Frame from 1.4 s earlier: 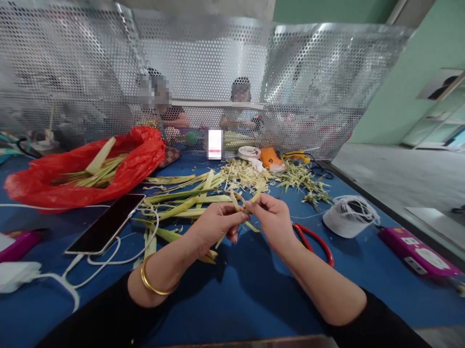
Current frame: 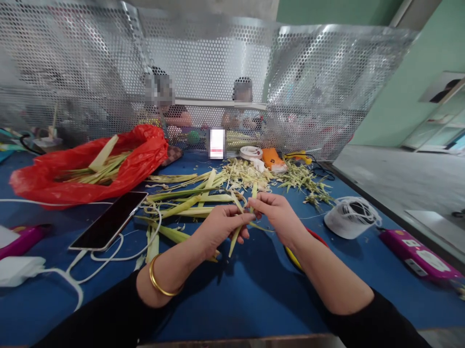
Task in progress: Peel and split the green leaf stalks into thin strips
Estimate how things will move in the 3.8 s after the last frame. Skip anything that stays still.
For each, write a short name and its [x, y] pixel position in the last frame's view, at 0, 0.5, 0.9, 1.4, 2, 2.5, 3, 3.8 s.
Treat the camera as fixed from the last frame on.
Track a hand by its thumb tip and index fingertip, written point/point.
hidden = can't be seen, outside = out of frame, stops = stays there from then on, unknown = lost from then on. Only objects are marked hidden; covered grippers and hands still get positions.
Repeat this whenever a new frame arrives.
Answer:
pale green folded leaf strip: [246, 213] [244, 208] [238, 204] [238, 203] [243, 206] [246, 211] [245, 211] [246, 206]
left hand: [256, 214]/[252, 224] [249, 202]/[252, 208] [242, 197]/[238, 191] [244, 201]/[241, 200] [248, 205]/[247, 207] [251, 211]/[248, 213] [247, 203]/[249, 213] [251, 209]/[248, 211]
right hand: [248, 198]/[255, 213] [265, 187]/[259, 189] [235, 211]/[229, 211] [236, 213]/[240, 228] [248, 200]/[250, 207] [252, 199]/[253, 205] [253, 194]/[251, 197] [256, 195]/[257, 199]

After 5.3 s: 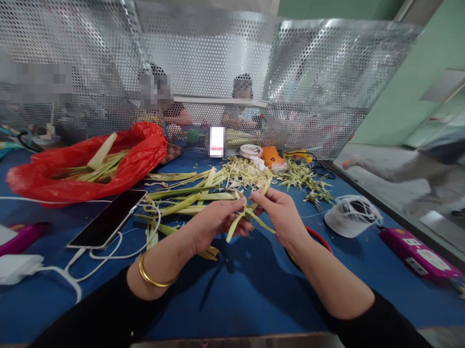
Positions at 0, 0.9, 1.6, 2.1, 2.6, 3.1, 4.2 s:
pale green folded leaf strip: [246, 209] [245, 213] [235, 203] [240, 202] [238, 202] [237, 203] [241, 209]
left hand: [246, 200]/[253, 215] [258, 212]/[255, 223] [241, 199]/[240, 197] [240, 198]/[245, 199] [238, 198]/[241, 198] [248, 202]/[246, 202] [251, 218]/[257, 221]
right hand: [252, 193]/[253, 201] [253, 190]/[249, 205] [242, 209]/[242, 215] [244, 206]/[241, 212] [245, 201]/[244, 210] [247, 200]/[245, 207] [246, 204]/[247, 210]

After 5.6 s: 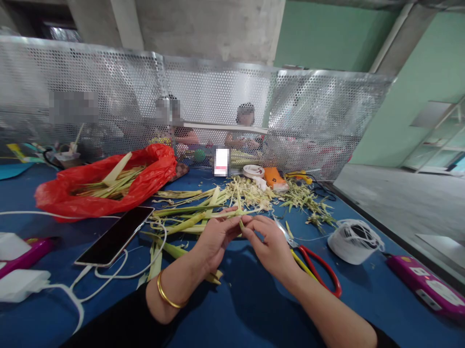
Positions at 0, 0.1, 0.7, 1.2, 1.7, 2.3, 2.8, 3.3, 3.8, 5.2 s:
pale green folded leaf strip: [240, 220] [238, 216] [244, 226] [247, 232] [242, 219] [243, 217] [245, 221] stops
left hand: [242, 218]/[239, 210] [240, 218]/[237, 210] [256, 224]/[249, 230] [260, 230]/[256, 236] [240, 211]/[245, 215] [241, 211]/[246, 214] [244, 217]/[243, 218] [244, 218]/[243, 208] [246, 217]/[245, 210] [253, 222]/[250, 221]
right hand: [245, 228]/[248, 240] [249, 220]/[248, 233] [254, 221]/[256, 227] [256, 217]/[255, 220] [268, 207]/[270, 201] [253, 223]/[255, 234] [254, 223]/[252, 228] [241, 228]/[240, 233] [242, 227]/[241, 234] [252, 224]/[254, 233]

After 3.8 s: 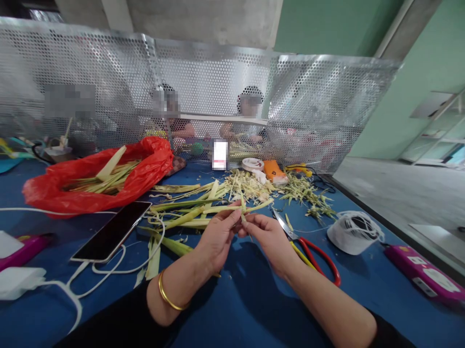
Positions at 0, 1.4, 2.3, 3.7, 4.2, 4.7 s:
pale green folded leaf strip: [243, 214] [243, 216] [252, 230] [235, 220] [225, 213] [226, 209]
left hand: [246, 211]/[244, 204] [253, 215]/[250, 214] [261, 231]/[259, 236] [238, 216]/[229, 239] [231, 206]/[238, 210] [230, 202]/[233, 205]
right hand: [241, 220]/[240, 227] [252, 217]/[253, 227] [257, 211]/[257, 202] [240, 201]/[242, 208] [233, 213]/[228, 215] [236, 215]/[226, 211]

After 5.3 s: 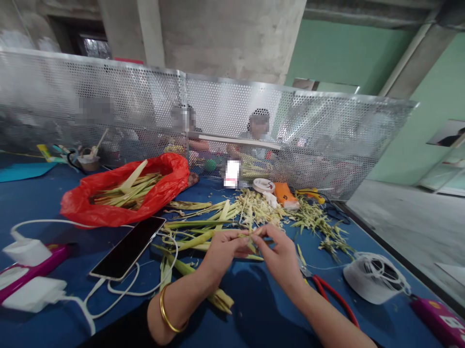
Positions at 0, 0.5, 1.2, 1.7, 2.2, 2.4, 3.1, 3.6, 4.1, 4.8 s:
pale green folded leaf strip: [248, 239] [245, 234] [249, 238] [242, 229] [246, 233] [247, 235] [249, 236] [250, 238] [252, 240] [259, 257]
left hand: [254, 239]/[256, 239] [247, 232]/[244, 227] [255, 242]/[255, 245] [247, 234]/[243, 231] [253, 237]/[250, 234] [256, 238]/[252, 236] [254, 241]/[253, 239] [256, 245]/[256, 244] [257, 249]/[257, 249] [257, 263]/[256, 271]
right hand: [256, 235]/[256, 244] [253, 238]/[251, 240] [258, 236]/[257, 239] [255, 230]/[258, 227] [257, 232]/[252, 235] [256, 232]/[255, 233] [254, 236]/[255, 241] [256, 239]/[255, 242] [256, 238]/[258, 238] [257, 239]/[258, 245]

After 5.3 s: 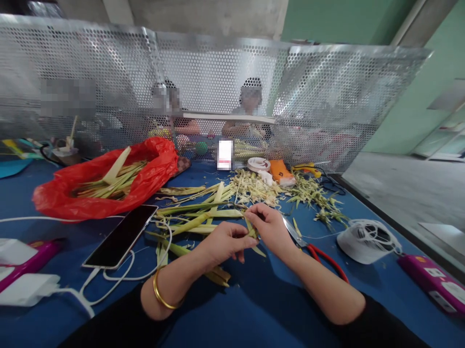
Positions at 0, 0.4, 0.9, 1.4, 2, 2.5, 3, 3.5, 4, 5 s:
pale green folded leaf strip: [251, 233] [251, 230] [245, 223] [238, 216] [234, 215] [234, 217] [229, 216] [237, 218] [245, 220] [250, 235]
left hand: [260, 242]/[248, 250] [259, 234]/[249, 246] [253, 227]/[245, 240] [242, 210]/[242, 217] [239, 212]/[238, 214] [240, 212]/[238, 216] [237, 208]/[236, 207] [245, 215]/[243, 220] [250, 221]/[249, 226] [256, 233]/[244, 247]
right hand: [247, 214]/[247, 220] [248, 210]/[248, 214] [248, 213]/[250, 220] [261, 204]/[260, 204] [235, 224]/[236, 237] [233, 227]/[235, 241] [241, 215]/[240, 224] [239, 223]/[244, 225] [255, 206]/[254, 205] [247, 212]/[247, 218]

